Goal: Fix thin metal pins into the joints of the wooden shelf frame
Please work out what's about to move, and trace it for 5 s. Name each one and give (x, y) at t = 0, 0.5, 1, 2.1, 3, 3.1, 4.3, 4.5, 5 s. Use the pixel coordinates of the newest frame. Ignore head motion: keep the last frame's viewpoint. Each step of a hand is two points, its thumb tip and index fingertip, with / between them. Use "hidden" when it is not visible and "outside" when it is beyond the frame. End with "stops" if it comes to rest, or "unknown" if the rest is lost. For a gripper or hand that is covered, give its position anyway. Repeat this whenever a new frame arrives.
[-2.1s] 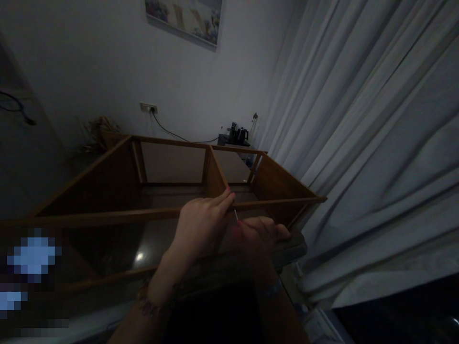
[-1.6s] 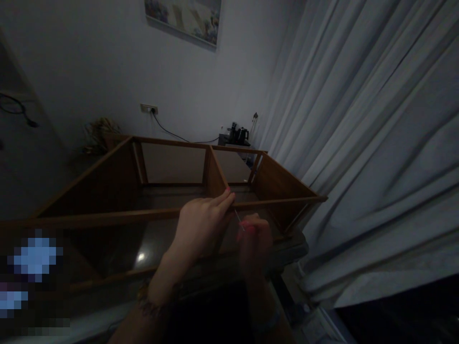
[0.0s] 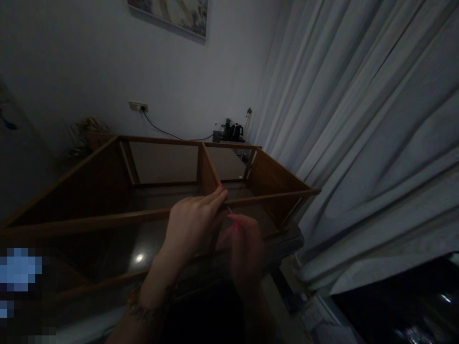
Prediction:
small metal Allen key: (231, 212) (231, 213) (230, 215) (240, 220) (247, 221) (245, 219) (230, 204) stops
left hand: (220, 207)/(225, 193) (219, 206)/(226, 193) (217, 209)/(232, 194) (223, 208)/(233, 195) (223, 210)/(236, 203) (224, 210)/(236, 204) (221, 211)/(224, 209) stops
right hand: (237, 226)/(229, 219) (236, 229)/(228, 221) (237, 229)/(227, 221) (251, 215)/(242, 212) (259, 218)/(252, 211) (262, 217)/(254, 213) (241, 209)/(231, 208) (238, 208)/(229, 208) (232, 209)/(230, 208)

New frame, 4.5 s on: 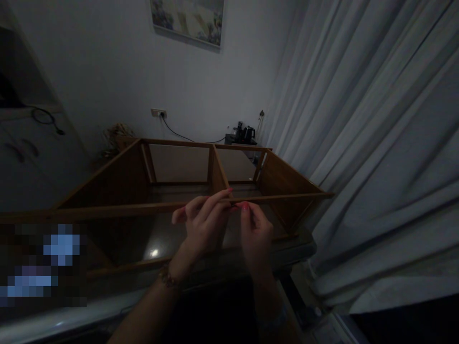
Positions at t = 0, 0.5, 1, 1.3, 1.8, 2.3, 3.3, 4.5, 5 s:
left hand: (228, 208)/(230, 206) (232, 207)/(230, 206) (232, 205)/(232, 207) (229, 208)/(230, 208) (228, 211)/(233, 209) (229, 211)/(233, 210) (235, 234)/(239, 237) (293, 263)/(296, 265) (299, 266)/(300, 266)
right hand: (244, 207)/(236, 207) (238, 207)/(236, 206) (240, 206)/(238, 206) (239, 208)/(237, 207) (238, 208)/(236, 208) (238, 210)/(235, 210) (245, 238)/(238, 227) (291, 284)/(282, 266) (320, 277)/(308, 273)

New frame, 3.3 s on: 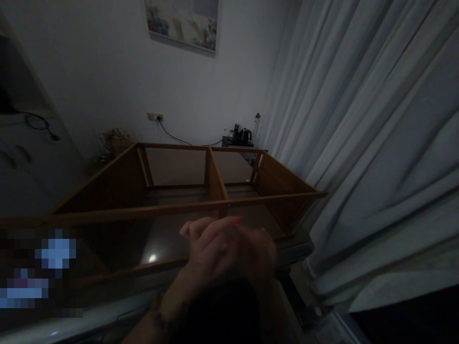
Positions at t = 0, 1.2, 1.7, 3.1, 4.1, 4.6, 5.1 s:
left hand: (231, 235)/(234, 237) (290, 262)/(292, 264) (297, 266)/(297, 266) (288, 236)/(285, 235) (288, 237)/(285, 238) stops
right hand: (241, 238)/(233, 228) (289, 283)/(280, 266) (317, 275)/(305, 272) (292, 242)/(288, 244) (285, 238)/(286, 239) (285, 239)/(288, 235) (285, 240)/(289, 236)

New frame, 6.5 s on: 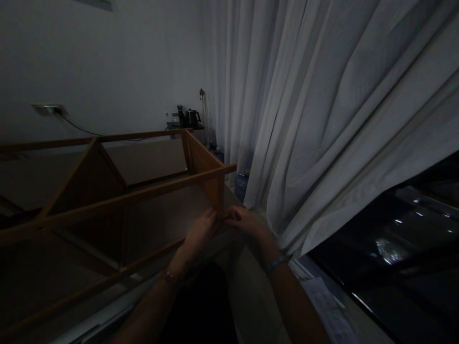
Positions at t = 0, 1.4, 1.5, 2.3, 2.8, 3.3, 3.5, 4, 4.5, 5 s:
left hand: (223, 225)/(220, 217) (218, 223)/(216, 220) (218, 223)/(216, 220) (216, 230)/(213, 229) (211, 233)/(212, 231) (219, 226)/(214, 226) (220, 228)/(217, 221) (218, 224)/(217, 220) stops
right hand: (223, 219)/(227, 217) (223, 223)/(223, 216) (223, 224)/(223, 217) (225, 223)/(224, 218) (225, 224)/(224, 222) (224, 224)/(226, 219) (224, 223)/(225, 219) (223, 222)/(226, 217) (239, 210)/(234, 204) (245, 221)/(239, 224)

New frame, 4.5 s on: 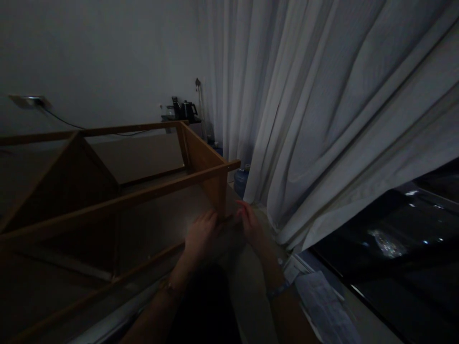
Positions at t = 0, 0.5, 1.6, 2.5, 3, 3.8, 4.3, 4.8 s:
small metal Allen key: hidden (243, 220) (231, 218) (231, 224) (231, 225) hidden hidden (232, 226)
right hand: (242, 210)/(237, 203) (249, 222)/(242, 224) (242, 219)/(239, 219) (238, 226)/(231, 234) (235, 226)/(232, 230) (238, 228)/(228, 228) (237, 231)/(230, 227) (235, 233)/(234, 231)

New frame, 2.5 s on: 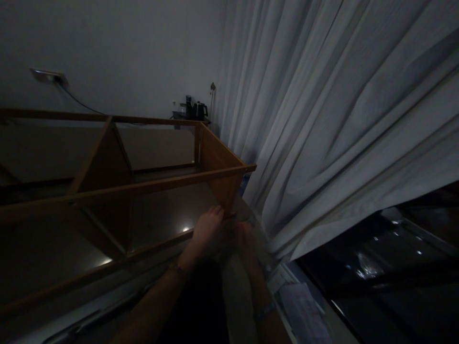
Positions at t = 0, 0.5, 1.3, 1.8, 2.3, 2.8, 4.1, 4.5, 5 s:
right hand: (241, 224)/(233, 231) (238, 224)/(234, 228) (241, 226)/(231, 225) (240, 229)/(233, 225) (238, 230)/(235, 230) (237, 230)/(235, 228) (234, 226)/(232, 231) (237, 225)/(232, 235) (241, 222)/(242, 218)

